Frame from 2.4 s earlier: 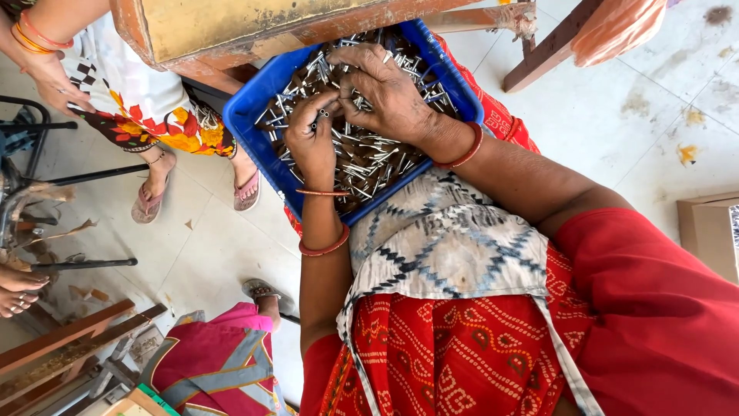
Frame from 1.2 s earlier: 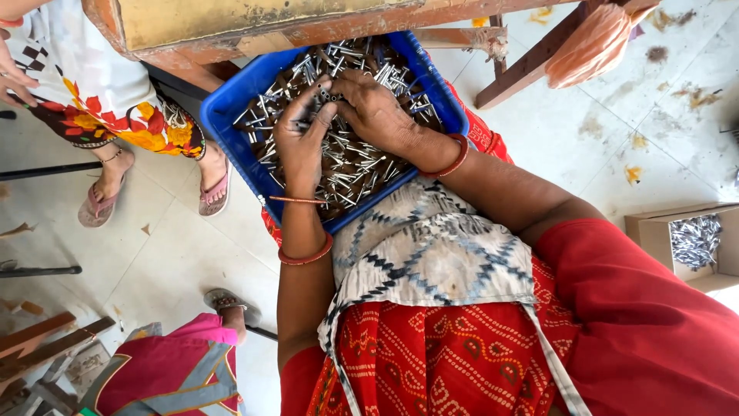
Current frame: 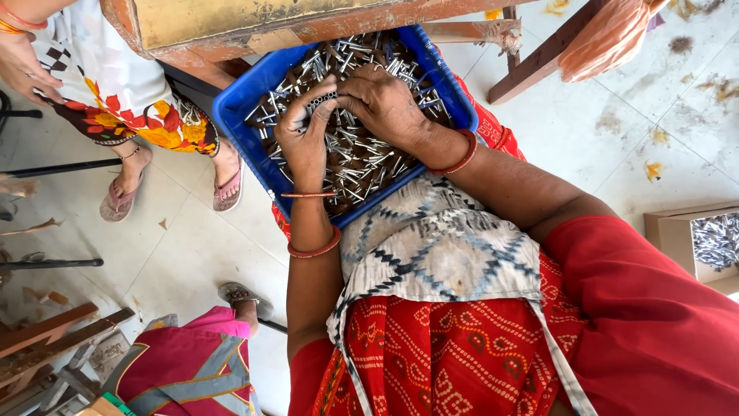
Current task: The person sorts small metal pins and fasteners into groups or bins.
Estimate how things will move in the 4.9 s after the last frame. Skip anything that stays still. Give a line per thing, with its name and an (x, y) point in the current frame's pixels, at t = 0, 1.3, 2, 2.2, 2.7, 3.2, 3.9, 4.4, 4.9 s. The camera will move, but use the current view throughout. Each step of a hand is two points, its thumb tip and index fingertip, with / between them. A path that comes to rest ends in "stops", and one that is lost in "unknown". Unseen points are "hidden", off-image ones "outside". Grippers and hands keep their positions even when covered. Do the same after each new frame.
small bunch of metal-ferrule brush tips: (321, 102) (324, 112) (334, 71) hidden hidden hidden hidden hidden hidden
left hand: (333, 99)/(329, 84) (314, 120)/(320, 88) (342, 110)/(334, 80) (321, 16)/outside outside outside (357, 14)/outside (374, 22)/outside (365, 24)/outside
right hand: (339, 104)/(340, 90) (338, 106)/(337, 96) (352, 92)/(349, 76) (350, 91)/(346, 77) (354, 80)/(348, 64) (354, 85)/(344, 71) (354, 80)/(342, 65) stops

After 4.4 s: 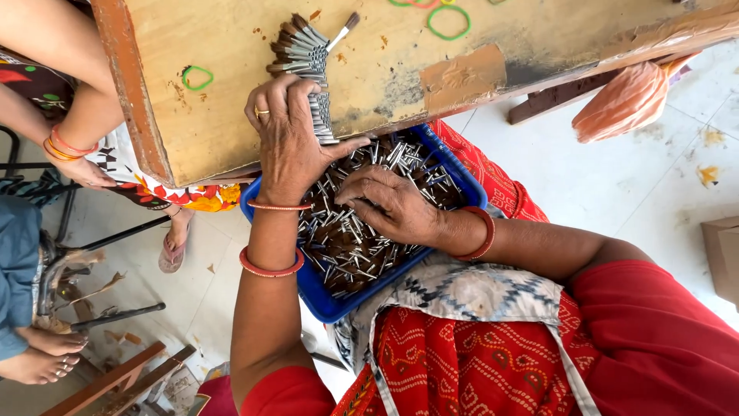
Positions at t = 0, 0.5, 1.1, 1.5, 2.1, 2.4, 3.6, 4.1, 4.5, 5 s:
thick bundle of metal-ferrule brush tips: (316, 117) (320, 121) (329, 136) (286, 136) (330, 189) (330, 171) hidden (300, 170) (311, 135) hidden
left hand: (368, 143)/(312, 82) (360, 143)/(322, 86) (355, 144)/(332, 106) (311, 121)/(298, 112) (363, 176)/(359, 153) (362, 161)/(359, 144) (359, 159)/(352, 134) (318, 142)/(320, 127) (318, 121)/(321, 114) (317, 135)/(336, 112)
right hand: (353, 208)/(341, 199) (353, 204)/(341, 196) (356, 202)/(345, 196) (360, 190)/(358, 163) (347, 221)/(302, 198) (345, 219)/(298, 193) (350, 213)/(302, 195) (338, 223)/(295, 175) (333, 140)/(319, 110) (302, 132)/(296, 125)

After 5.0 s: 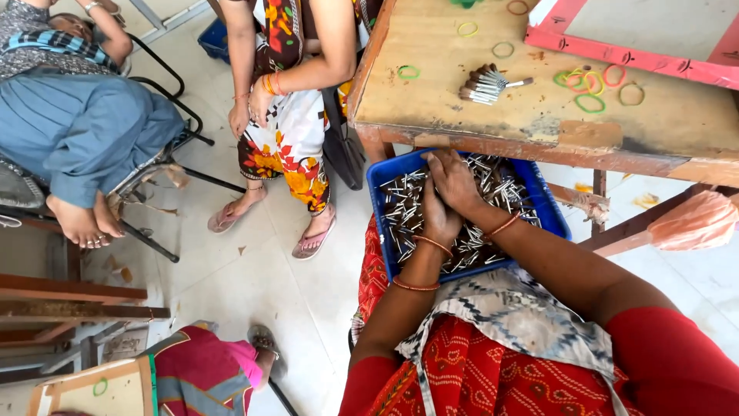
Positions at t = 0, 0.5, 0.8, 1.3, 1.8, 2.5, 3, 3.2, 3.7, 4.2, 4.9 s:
left hand: (428, 173)/(450, 164) (403, 175)/(426, 152) (415, 176)/(445, 158) (424, 170)/(441, 153) (433, 174)/(455, 161) (427, 169)/(449, 155) (406, 179)/(418, 158) (424, 170)/(448, 155) (409, 176)/(417, 157) (426, 176)/(446, 162) (426, 167)/(451, 152)
right hand: (432, 156)/(425, 155) (417, 181)/(412, 168) (428, 171)/(420, 159) (432, 199)/(424, 183) (434, 168)/(428, 152) (431, 166)/(425, 149) (419, 189)/(417, 165) (427, 172)/(421, 154) (421, 175)/(423, 151) (428, 163)/(423, 145) (429, 161)/(424, 140)

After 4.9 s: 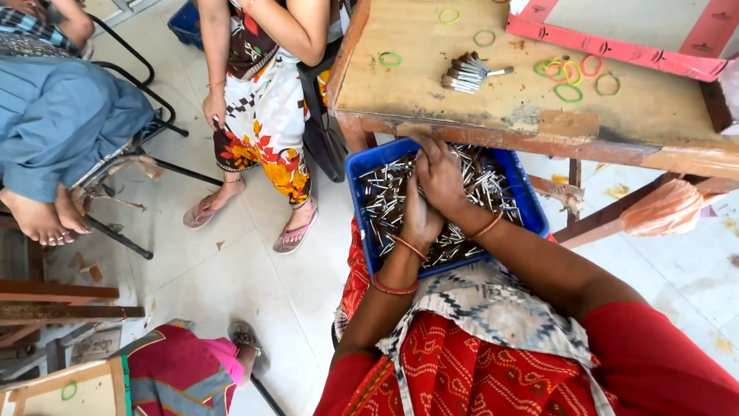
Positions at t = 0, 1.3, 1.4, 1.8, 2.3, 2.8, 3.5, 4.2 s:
left hand: (413, 163)/(439, 148) (405, 167)/(417, 144) (414, 164)/(438, 150) (412, 165)/(426, 144) (402, 176)/(407, 151) (422, 165)/(444, 152) (421, 168)/(435, 149) (441, 152)/(452, 142)
right hand: (417, 157)/(412, 135) (414, 161)/(410, 141) (415, 154)/(410, 135) (412, 183)/(407, 159) (411, 172)/(405, 149) (421, 175)/(413, 154) (426, 178)/(415, 164) (448, 160)/(436, 150)

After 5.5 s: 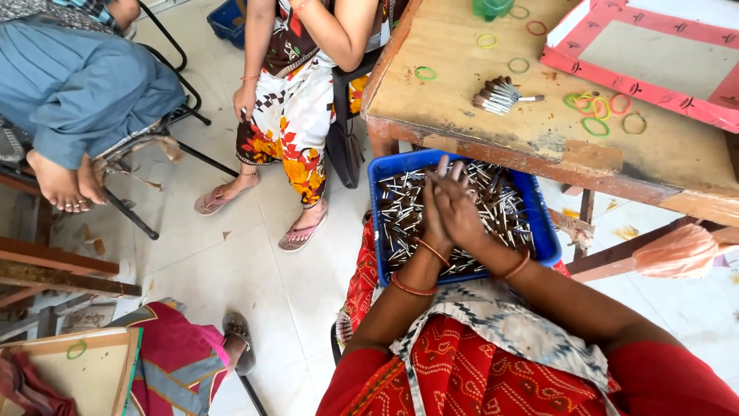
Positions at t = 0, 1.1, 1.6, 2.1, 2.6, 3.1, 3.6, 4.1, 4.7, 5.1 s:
left hand: (435, 171)/(454, 156) (420, 185)/(427, 167) (426, 177)/(447, 162) (409, 182)/(414, 164) (421, 177)/(439, 165) (415, 181)/(423, 162) (418, 181)/(439, 168) (413, 189)/(424, 172) (421, 170)/(437, 150) (421, 177)/(436, 162)
right hand: (441, 194)/(435, 172) (429, 184)/(423, 162) (429, 177)/(424, 159) (422, 171)/(422, 151) (423, 174)/(425, 150) (425, 180)/(424, 158) (424, 176)/(420, 152) (427, 182)/(433, 159) (425, 191)/(429, 166) (435, 178)/(435, 159)

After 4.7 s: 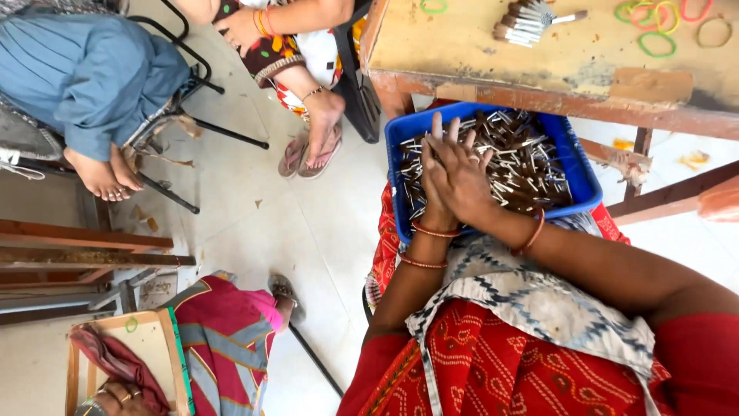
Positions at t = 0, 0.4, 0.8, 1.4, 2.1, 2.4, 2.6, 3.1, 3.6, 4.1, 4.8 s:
left hand: (426, 141)/(443, 114) (428, 147)/(444, 126) (439, 151)/(456, 135) (425, 151)/(442, 129) (421, 144)/(435, 123) (414, 147)/(429, 125) (419, 143)/(448, 132) (415, 148)/(437, 121) (428, 151)/(444, 129) (419, 148)/(445, 121) (417, 150)/(449, 145)
right hand: (433, 164)/(435, 134) (443, 147)/(441, 124) (444, 139)/(437, 117) (435, 152)/(439, 127) (422, 154)/(417, 131) (420, 161)/(415, 142) (425, 140)/(421, 123) (425, 154)/(423, 134) (431, 140)/(427, 125) (424, 157)/(427, 130) (501, 103)/(446, 124)

